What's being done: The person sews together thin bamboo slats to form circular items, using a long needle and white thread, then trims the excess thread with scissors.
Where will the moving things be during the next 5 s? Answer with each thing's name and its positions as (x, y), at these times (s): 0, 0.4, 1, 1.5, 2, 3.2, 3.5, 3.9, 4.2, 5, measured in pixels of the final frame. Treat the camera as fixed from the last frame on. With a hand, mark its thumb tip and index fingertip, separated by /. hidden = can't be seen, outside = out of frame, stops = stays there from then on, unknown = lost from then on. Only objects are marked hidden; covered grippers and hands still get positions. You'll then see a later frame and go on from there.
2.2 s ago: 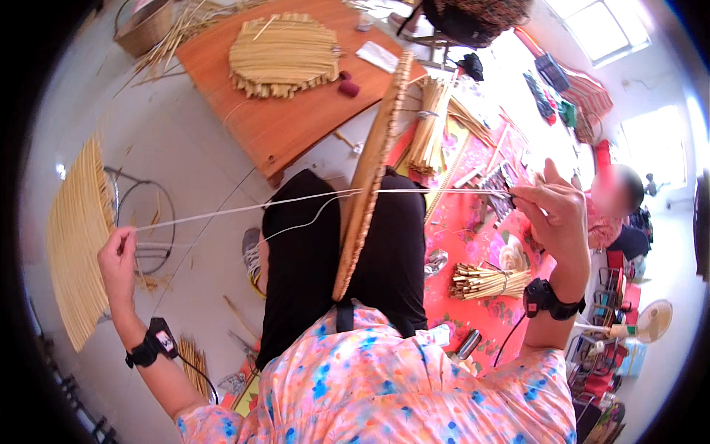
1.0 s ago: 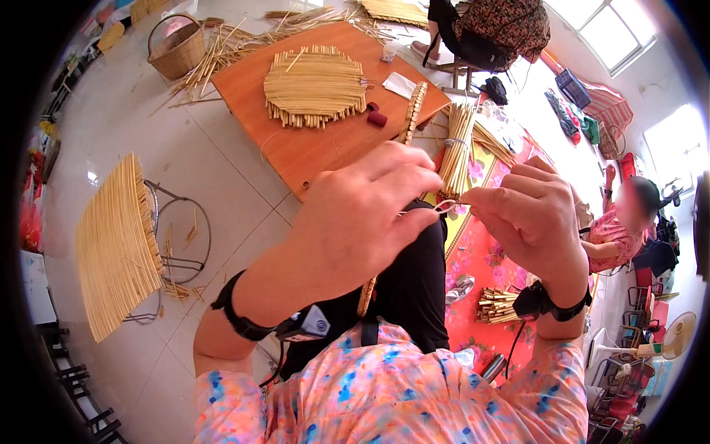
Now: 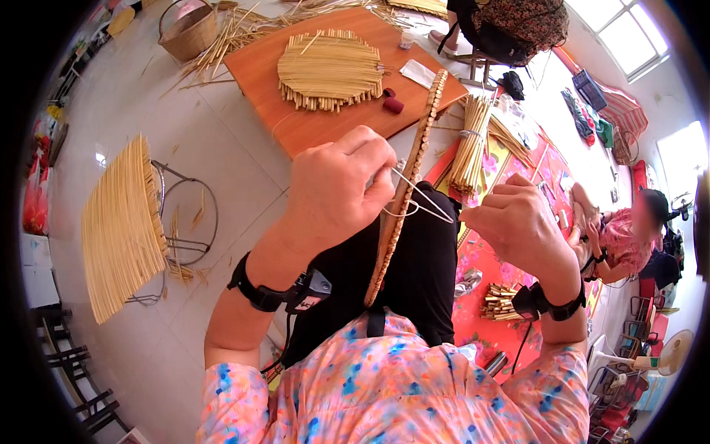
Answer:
white thread: (419, 200) (407, 203) (340, 205) (252, 215) (283, 235) (429, 204) (393, 198) (374, 196) (387, 199) (347, 221)
long metal needle: (459, 219) (464, 220) (449, 204) hidden hidden (470, 206) (451, 204) (432, 209) (462, 216) (473, 205)
left hand: (378, 168)/(385, 163) (364, 202)/(367, 190) (245, 217)/(244, 219) (166, 220)/(163, 218) (210, 250)/(210, 249) (383, 208)/(384, 199) (360, 192)/(362, 188) (320, 190)/(318, 190) (348, 195)/(348, 192) (300, 233)/(295, 217)
right hand: (483, 230)/(478, 224) (480, 224)/(476, 218) (468, 212)/(463, 203) (496, 202)/(494, 195) (507, 205)/(502, 195) (485, 210)/(483, 204) (466, 209)/(466, 203) (450, 217)/(450, 209) (479, 221)/(476, 213) (487, 206)/(486, 196)

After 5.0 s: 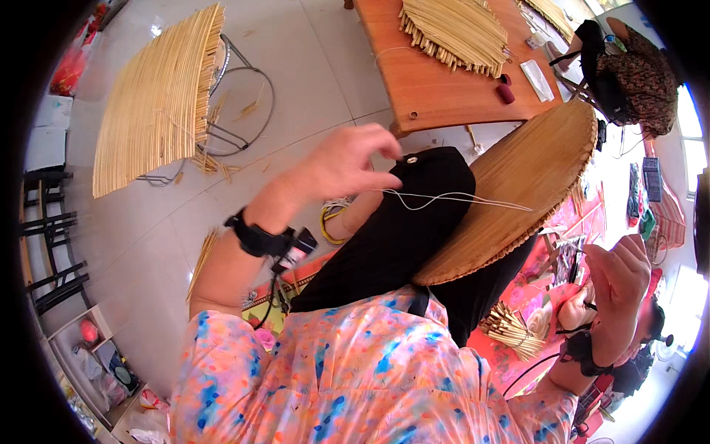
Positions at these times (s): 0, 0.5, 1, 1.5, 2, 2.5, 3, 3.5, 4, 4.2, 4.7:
white thread: (460, 199) (492, 199) (378, 179) (383, 177) (383, 186) (375, 153) (453, 191) (492, 200) (503, 195) (502, 200) (507, 202)
left hand: (388, 181)/(389, 160) (449, 202)/(445, 198) (239, 159)/(235, 158) (240, 147)/(236, 160) (249, 164)/(248, 171) (232, 96)/(240, 94) (257, 157)/(256, 136) (430, 175)/(438, 163) (459, 200)/(467, 186) (463, 200)/(468, 185) (475, 205)/(478, 194)

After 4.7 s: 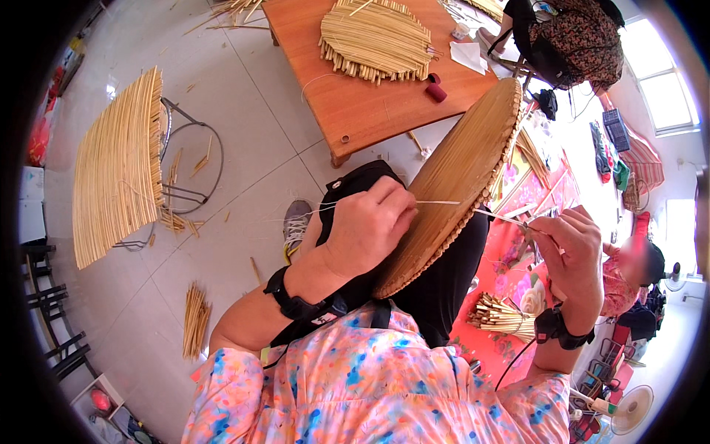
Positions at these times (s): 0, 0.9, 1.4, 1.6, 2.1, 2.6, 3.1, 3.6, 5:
white thread: (437, 202) (441, 202) (436, 199) (437, 199) (431, 200) (451, 203) (494, 213) (476, 216) (434, 196)
long metal needle: (526, 225) (524, 225) (522, 226) (522, 226) (523, 225) (518, 218) (517, 221) (506, 223) (478, 213)
left hand: (408, 212)/(408, 201) (416, 206)/(415, 194) (407, 205)/(411, 197) (408, 200)/(407, 195) (404, 206)/(403, 194) (430, 195)/(442, 177) (473, 204)/(486, 180) (430, 201)/(433, 187) (407, 192)/(415, 173)
right hand: (536, 233)/(539, 228) (537, 235)/(538, 228) (532, 232)/(534, 227) (530, 232)/(533, 227) (531, 231)/(533, 226) (532, 227)/(536, 223) (530, 231)/(535, 227) (514, 233)/(518, 230) (486, 221)/(488, 219)

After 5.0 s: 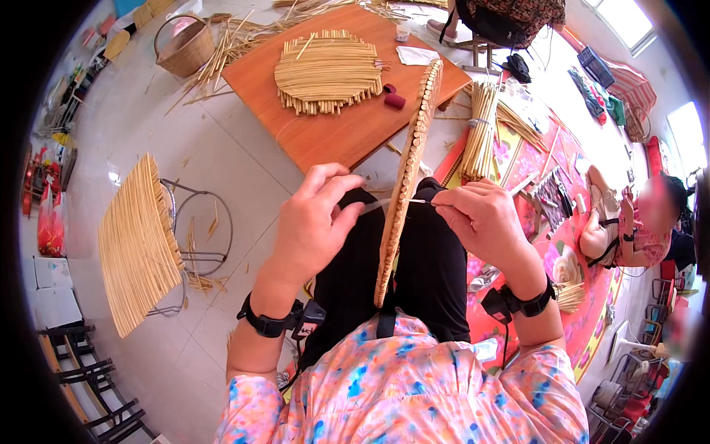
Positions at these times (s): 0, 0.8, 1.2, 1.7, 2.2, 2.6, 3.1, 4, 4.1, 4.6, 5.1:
white thread: (383, 202) (477, 208) (505, 221) (471, 229) (437, 217) (422, 221) (425, 211) (428, 217) (430, 217) (443, 219) (442, 218)
long metal needle: (433, 203) (539, 217) (525, 227) (496, 233) (468, 224) (460, 233) hidden hidden hidden hidden hidden
left hand: (358, 206)/(359, 187) (425, 215)/(432, 197) (485, 231)/(493, 216) (481, 235)/(486, 220) (403, 211)/(402, 212) (408, 305)/(416, 292) (453, 340)/(460, 326) (476, 358)/(476, 347) (478, 359)/(476, 350) (458, 345)/(477, 327) (319, 210)/(319, 201)
right hand: (443, 208)/(446, 205) (544, 222)/(547, 215) (530, 232)/(533, 223) (507, 241)/(512, 227) (490, 233)/(486, 223) (477, 229)/(470, 221) (455, 238)/(461, 242) (478, 215)/(470, 220) (449, 227)/(442, 233) (510, 277)/(505, 275) (542, 285)/(544, 283)

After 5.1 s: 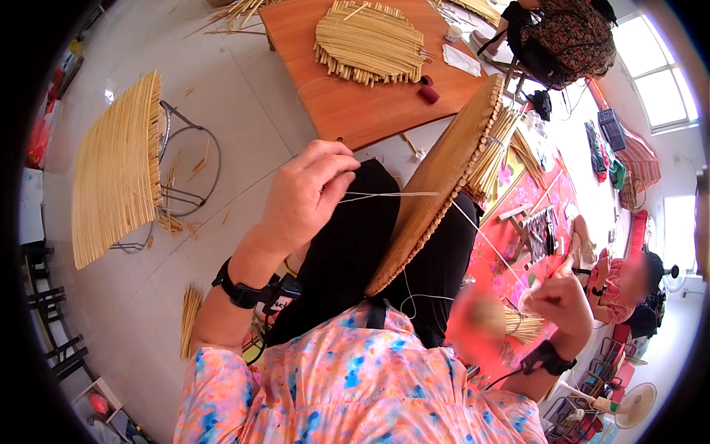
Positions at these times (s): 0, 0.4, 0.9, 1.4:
white thread: (472, 224) (457, 216) (415, 194) (419, 194)
left hand: (351, 180)/(355, 170) (356, 180)/(358, 169) (345, 176)/(352, 166) (351, 196)/(358, 184)
right hand: (532, 310)/(533, 309) (488, 221)/(493, 204) (469, 224)/(473, 223) (500, 252)/(507, 252)

